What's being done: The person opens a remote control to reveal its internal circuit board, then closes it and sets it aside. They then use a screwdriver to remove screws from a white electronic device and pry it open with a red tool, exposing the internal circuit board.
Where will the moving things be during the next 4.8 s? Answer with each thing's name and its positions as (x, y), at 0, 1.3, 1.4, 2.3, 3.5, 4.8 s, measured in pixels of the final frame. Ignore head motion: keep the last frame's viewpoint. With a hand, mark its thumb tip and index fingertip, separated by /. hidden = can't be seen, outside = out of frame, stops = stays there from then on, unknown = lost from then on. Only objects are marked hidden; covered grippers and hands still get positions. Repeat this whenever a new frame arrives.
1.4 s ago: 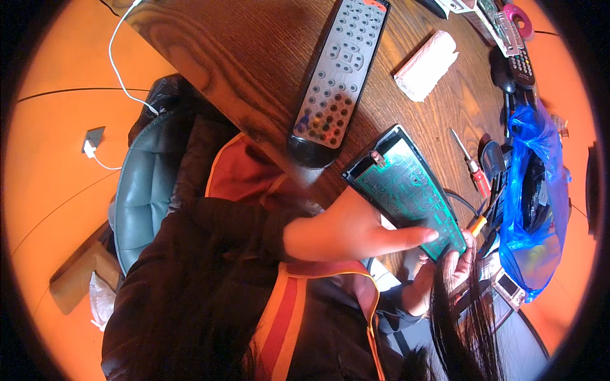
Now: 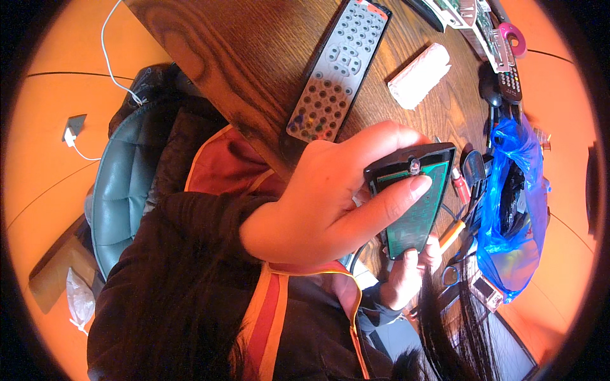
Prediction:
black remote back shell with green circuit board: (412, 205) (407, 208) (407, 208) (403, 204) (391, 180) (401, 205)
left hand: (404, 192)/(415, 153) (402, 194)/(415, 166) (401, 193)/(413, 163) (409, 163)/(404, 146) (403, 202)/(408, 194) (374, 128)/(407, 120)
right hand: (409, 249)/(412, 236) (400, 254)/(420, 233) (400, 255)/(417, 239) (409, 256)/(410, 238) (396, 246)/(401, 228) (398, 274)/(415, 247)

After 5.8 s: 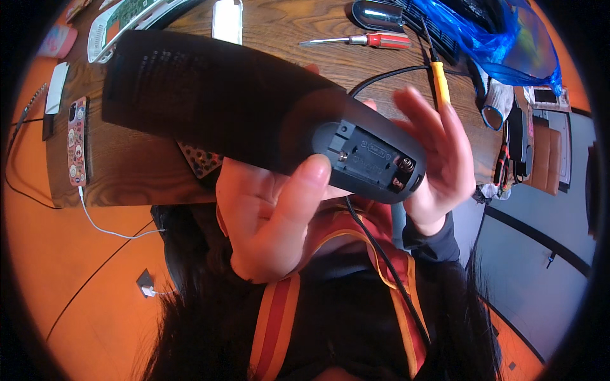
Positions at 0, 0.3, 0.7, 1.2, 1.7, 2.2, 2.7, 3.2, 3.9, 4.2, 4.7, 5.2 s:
black remote back shell with green circuit board: (267, 114) (264, 123) (273, 144) (303, 107) (313, 106) (316, 91) (351, 99) (404, 141) (394, 139) (364, 93) (305, 107) (217, 193)
left hand: (301, 169)/(303, 78) (320, 196)/(328, 94) (351, 208)/(343, 124) (252, 109)/(314, 63) (256, 106)/(311, 89) (332, 107)/(338, 86) (333, 114)/(338, 82) (364, 166)/(374, 91) (359, 165)/(354, 126) (331, 158)/(270, 43) (284, 118)/(269, 67) (171, 187)/(191, 137)
right hand: (408, 151)/(412, 108) (444, 163)/(391, 133) (422, 165)/(395, 138) (419, 177)/(422, 157) (417, 165)/(408, 140) (398, 152)/(397, 114) (396, 148)/(383, 119) (394, 155)/(391, 125) (395, 156)/(392, 126) (408, 141)/(413, 124) (398, 141)/(387, 138) (415, 214)/(413, 191)

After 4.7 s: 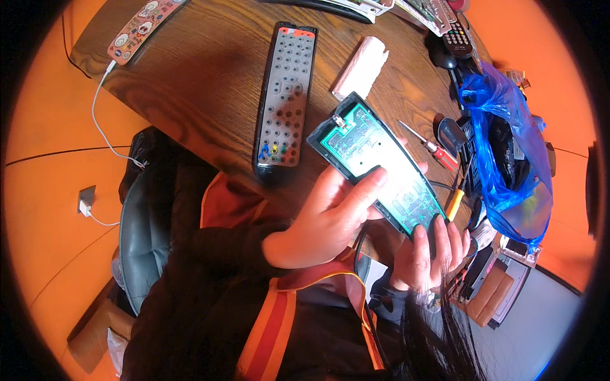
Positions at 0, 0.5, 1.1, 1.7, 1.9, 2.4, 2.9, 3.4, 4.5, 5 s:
black remote back shell with green circuit board: (383, 171) (290, 192) (211, 168) (224, 159) (279, 160) (404, 189) (420, 209) (422, 188) (395, 175) (398, 179)
remote front shell with grey keypad: (286, 98) (286, 98) (286, 98) (328, 105) (376, 124) (456, 174) (460, 189) (488, 183) (420, 175) (425, 180)
left hand: (381, 175)/(390, 130) (253, 154)/(290, 124) (188, 144)/(217, 120) (206, 139)/(233, 117) (267, 141)/(293, 121) (409, 180)/(417, 171) (427, 181)/(422, 167) (419, 181)/(421, 151) (421, 191)/(417, 151) (423, 201)/(414, 161)
right hand: (415, 230)/(417, 227) (423, 284)/(433, 270) (377, 256)/(392, 235) (317, 152)/(342, 102) (367, 163)/(368, 141) (444, 202)/(457, 171) (483, 213)/(445, 196) (472, 239)/(467, 199) (404, 234)/(425, 200) (401, 229)/(430, 195)

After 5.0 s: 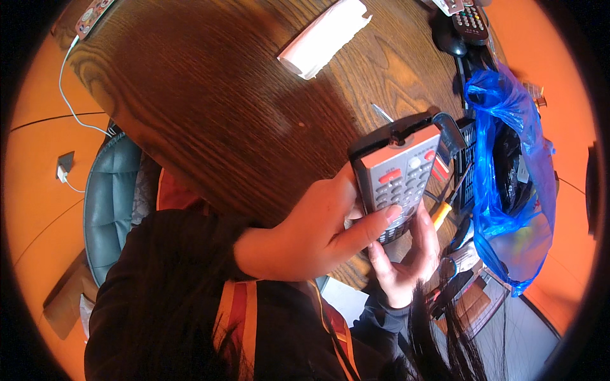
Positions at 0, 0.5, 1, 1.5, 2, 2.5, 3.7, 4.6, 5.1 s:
black remote back shell with green circuit board: (366, 181) (367, 187) (367, 189) (347, 184) (343, 178) (363, 194) (359, 205) (365, 196) (351, 199)
remote front shell with grey keypad: (400, 189) (402, 196) (404, 201) (339, 206) (347, 198) (363, 215) (369, 227) (370, 225) (352, 225)
left hand: (391, 217)/(390, 162) (394, 225)/(394, 161) (394, 222)/(395, 172) (303, 199)/(315, 152) (246, 162)/(249, 116) (209, 153)/(221, 94) (277, 207)/(289, 152) (343, 211)/(342, 176) (302, 254)/(330, 176)
right hand: (363, 241)/(405, 208) (357, 243)/(400, 207) (349, 247)/(406, 214) (358, 239)/(373, 215) (405, 239)/(420, 197) (394, 255)/(418, 224) (411, 260)/(417, 221) (350, 250)/(386, 209) (348, 248)/(378, 208)

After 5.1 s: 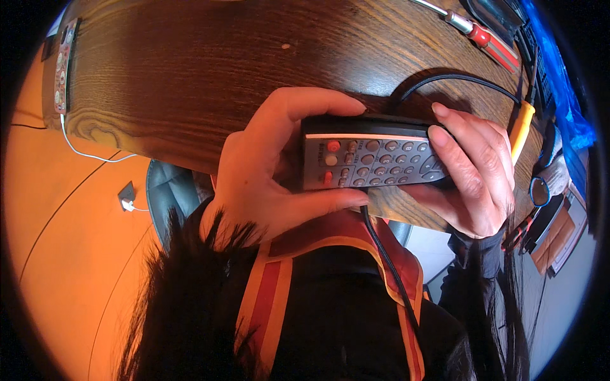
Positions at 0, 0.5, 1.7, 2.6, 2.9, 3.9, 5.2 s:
black remote back shell with green circuit board: (396, 122) (396, 119) (400, 123) (393, 116) (400, 115) (422, 173) (421, 190)
remote front shell with grey keypad: (400, 160) (400, 159) (409, 164) (398, 155) (400, 151) (418, 188) (422, 206)
left hand: (352, 209)/(348, 99) (345, 204)/(353, 99) (366, 213)/(364, 100) (355, 223)/(364, 99) (344, 178)/(357, 93) (359, 210)/(386, 157) (385, 227)/(395, 169)
right hand: (415, 186)/(436, 126) (416, 199)/(439, 129) (426, 214)/(423, 162) (419, 175)/(418, 147) (412, 188)/(425, 150) (454, 188)/(466, 150) (431, 207)/(450, 171)

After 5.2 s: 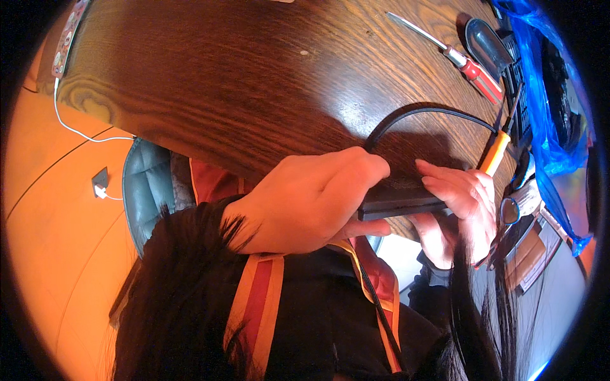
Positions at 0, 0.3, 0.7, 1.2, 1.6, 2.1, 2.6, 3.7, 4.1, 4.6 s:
black remote back shell with green circuit board: (405, 196) (405, 191) (407, 186) (443, 160) (432, 151) (436, 147) (437, 145) (431, 164) (425, 160) (421, 169)
remote front shell with grey keypad: (405, 211) (405, 205) (407, 199) (436, 181) (424, 175) (429, 172) (426, 170) (431, 146) (433, 137) (425, 149)
left hand: (370, 229)/(385, 175) (370, 226)/(380, 175) (362, 222)/(362, 177) (305, 154)/(282, 115) (287, 121)/(283, 121) (232, 142)/(281, 115) (214, 115)/(276, 107) (319, 156)/(302, 48) (328, 146)/(311, 51) (314, 163)/(315, 131)
right hand: (412, 212)/(433, 181) (411, 213)/(432, 187) (425, 246)/(480, 180) (510, 206)/(481, 151) (519, 171)/(481, 155) (534, 191)/(478, 140) (507, 180)/(489, 156) (505, 189)/(498, 122) (493, 191)/(488, 138) (495, 200)/(481, 155)

